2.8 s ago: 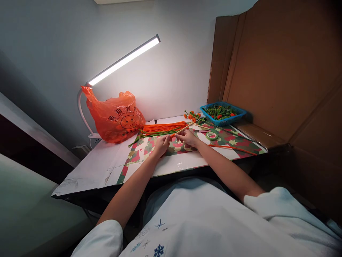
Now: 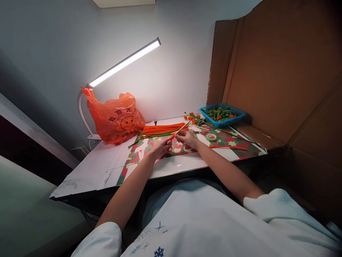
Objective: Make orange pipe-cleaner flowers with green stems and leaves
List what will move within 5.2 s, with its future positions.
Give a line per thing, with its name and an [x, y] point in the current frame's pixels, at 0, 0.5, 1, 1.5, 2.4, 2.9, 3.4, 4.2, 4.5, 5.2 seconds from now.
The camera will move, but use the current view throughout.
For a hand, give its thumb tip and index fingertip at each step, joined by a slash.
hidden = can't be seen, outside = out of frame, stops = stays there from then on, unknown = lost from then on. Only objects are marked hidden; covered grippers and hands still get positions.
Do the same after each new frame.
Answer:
wooden stick: [181, 129] [182, 129] [182, 131] [180, 134] [182, 149] [179, 140] [176, 129] [180, 139] [181, 140] [176, 139]
orange pipe cleaner: [211, 148] [213, 148] [212, 148] [212, 149] [209, 145] [201, 129] [199, 141] [204, 138] [205, 137] [204, 132]
left hand: [172, 135]/[168, 143] [172, 139]/[171, 138] [171, 140]/[172, 138] [170, 141]/[169, 139] [171, 145]/[170, 148] [174, 142]/[174, 145] [171, 135]/[170, 142] [173, 141]/[172, 146] [172, 143]/[171, 147] [174, 143]/[175, 147]
right hand: [173, 137]/[173, 138] [174, 134]/[177, 137] [172, 138]/[175, 141] [172, 141]/[173, 144] [175, 140]/[182, 142] [173, 135]/[177, 137] [178, 139]/[182, 145] [178, 143]/[184, 145] [179, 143]/[186, 144] [175, 137]/[179, 141]

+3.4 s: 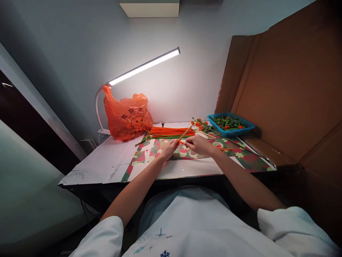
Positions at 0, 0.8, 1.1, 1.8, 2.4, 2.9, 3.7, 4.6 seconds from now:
wooden stick: [184, 133] [187, 143] [187, 144] [183, 143] [184, 134] [189, 140] [182, 143] [190, 141]
orange pipe cleaner: [206, 148] [211, 145] [212, 145] [212, 139] [207, 148] [208, 143] [207, 142] [203, 142]
left hand: [178, 138]/[177, 145] [179, 145]/[178, 150] [179, 146]/[177, 150] [180, 146]/[180, 151] [177, 144]/[176, 145] [183, 143]/[180, 150] [181, 144]/[181, 148] [184, 144]/[181, 151]

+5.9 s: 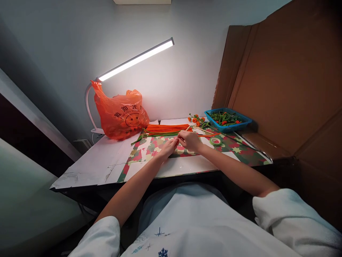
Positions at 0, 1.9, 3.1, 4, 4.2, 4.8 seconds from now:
wooden stick: [185, 132] hidden [185, 147] [182, 131] [185, 136] [181, 142]
orange pipe cleaner: [198, 136] [197, 139] [192, 133] [184, 140] [181, 139] [179, 140]
right hand: [180, 139]/[179, 140] [182, 140]/[185, 144] [183, 141]/[190, 142] [180, 143]/[187, 146] [181, 142]/[188, 145] [181, 139]/[187, 142]

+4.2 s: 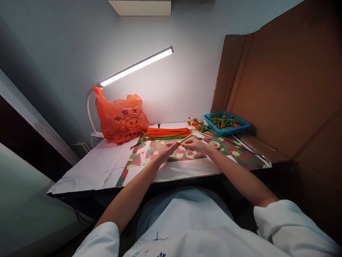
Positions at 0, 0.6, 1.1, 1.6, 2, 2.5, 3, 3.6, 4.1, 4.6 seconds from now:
wooden stick: [184, 139] [181, 146] [180, 136] [182, 137] [185, 146] [180, 145] [177, 137] [180, 139] [184, 149] [183, 147]
left hand: [178, 141]/[174, 150] [178, 146]/[169, 152] [175, 138]/[170, 148] [175, 143]/[170, 148] [176, 149]/[171, 153] [174, 149]/[171, 153] [172, 144]/[167, 150] [173, 144]/[167, 149] [174, 151]/[170, 155] [176, 150]/[172, 155]
right hand: [181, 146]/[187, 149] [180, 143]/[187, 146] [177, 145]/[185, 148] [179, 143]/[187, 145] [181, 146]/[188, 146] [180, 143]/[184, 147] [176, 143]/[180, 148] [178, 142]/[187, 143] stops

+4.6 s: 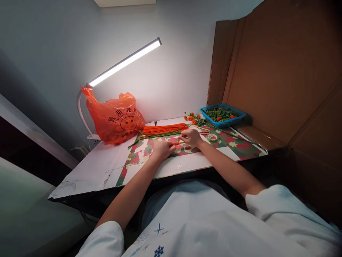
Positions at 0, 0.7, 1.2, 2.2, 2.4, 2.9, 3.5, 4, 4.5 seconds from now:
wooden stick: [180, 143] [175, 134] [178, 134] [172, 132] [174, 132] [178, 140] [171, 133] [176, 138] [176, 138]
orange pipe cleaner: [176, 143] [171, 138] [174, 137] [169, 135] [171, 135] [174, 141] [168, 135] [173, 139] [173, 139]
left hand: [174, 146]/[170, 151] [170, 140]/[167, 147] [173, 138]/[165, 146] [169, 135]/[164, 145] [171, 136]/[163, 145] [174, 141]/[167, 147] [168, 135]/[161, 145] [171, 140]/[162, 147] [172, 140]/[165, 148]

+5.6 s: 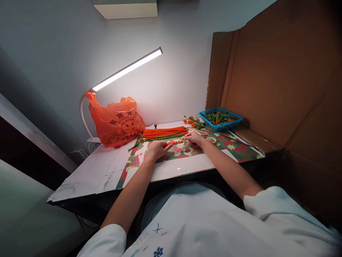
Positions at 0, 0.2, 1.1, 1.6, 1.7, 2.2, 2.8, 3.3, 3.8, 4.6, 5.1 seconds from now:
wooden stick: [176, 142] [175, 141] [176, 136] [175, 135] [175, 135] [175, 138] [174, 139] [178, 141] [178, 142] [180, 140] [180, 134]
left hand: [172, 144]/[165, 151] [171, 143]/[165, 150] [170, 140]/[164, 149] [170, 140]/[162, 148] [171, 140]/[162, 148] [172, 138]/[167, 149] [164, 134]/[171, 140] [162, 133]/[170, 137] [172, 139]/[173, 141] [176, 142]/[176, 143] [173, 139]/[168, 141]
right hand: [180, 140]/[184, 141] [179, 136]/[184, 140] [180, 134]/[180, 134] [179, 133]/[183, 133] [179, 134]/[182, 131] [182, 133]/[182, 131] [180, 132]/[182, 131] [171, 146]/[173, 143] [169, 149]/[172, 148] [171, 146]/[175, 148] [178, 134]/[179, 135]

